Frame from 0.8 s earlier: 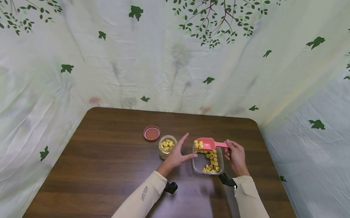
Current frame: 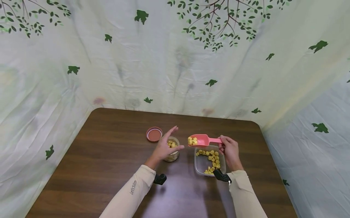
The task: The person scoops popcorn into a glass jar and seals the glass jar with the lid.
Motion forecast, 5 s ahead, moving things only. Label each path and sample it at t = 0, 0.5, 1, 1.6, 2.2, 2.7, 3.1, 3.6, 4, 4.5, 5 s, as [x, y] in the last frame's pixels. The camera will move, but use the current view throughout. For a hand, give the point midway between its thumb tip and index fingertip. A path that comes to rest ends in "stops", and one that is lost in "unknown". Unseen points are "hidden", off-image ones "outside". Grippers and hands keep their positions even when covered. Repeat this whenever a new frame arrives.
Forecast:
pink plastic scoop: [204, 140] [198, 138] [193, 138] [189, 140] [186, 140] [184, 139] [184, 139] [185, 139] [191, 138] [204, 143] [213, 152]
scoopful of yellow popcorn: [192, 141] [186, 140] [182, 139] [177, 142] [175, 142] [174, 143] hidden hidden hidden hidden hidden
left hand: [175, 136] [167, 140] [165, 144] stops
right hand: [215, 137] [208, 135] [203, 134] [198, 136] [196, 135] [192, 134] [191, 134] [194, 134] [201, 135] [216, 140] [225, 148]

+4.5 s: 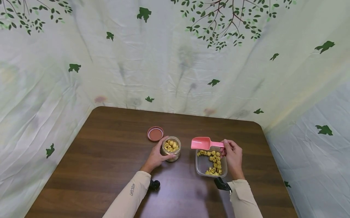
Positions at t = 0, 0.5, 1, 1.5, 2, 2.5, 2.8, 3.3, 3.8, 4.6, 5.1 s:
pink plastic scoop: [206, 144] [214, 152] [215, 159] stops
right hand: [218, 141] [227, 149] [226, 154] [224, 156] [222, 157] [221, 158] [222, 157] [229, 151] [218, 143] [190, 140] [178, 141]

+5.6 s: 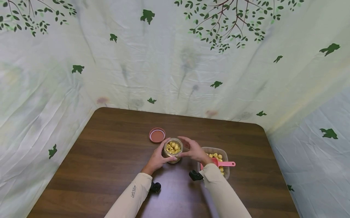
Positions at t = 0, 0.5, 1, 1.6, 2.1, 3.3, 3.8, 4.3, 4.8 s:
left hand: [168, 148] [168, 148] [168, 148] [167, 148] [149, 136] stops

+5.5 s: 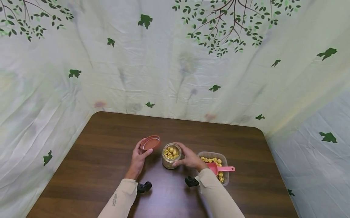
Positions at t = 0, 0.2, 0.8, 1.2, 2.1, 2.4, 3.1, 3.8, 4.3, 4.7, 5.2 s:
round reddish-pink jar lid: [150, 143] [150, 144] [151, 145] [153, 144] [157, 143] [161, 144] [165, 148] [169, 150] [171, 150] stops
left hand: [144, 144] [144, 144] [146, 142] [148, 141] [154, 142] [156, 143] [164, 146] [167, 149] [170, 150] stops

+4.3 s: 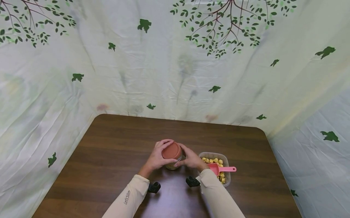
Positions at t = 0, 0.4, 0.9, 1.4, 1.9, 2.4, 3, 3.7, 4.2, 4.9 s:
left hand: [171, 151] [172, 151] [173, 152] [173, 152] [174, 153] [173, 152] [165, 150] [166, 157] stops

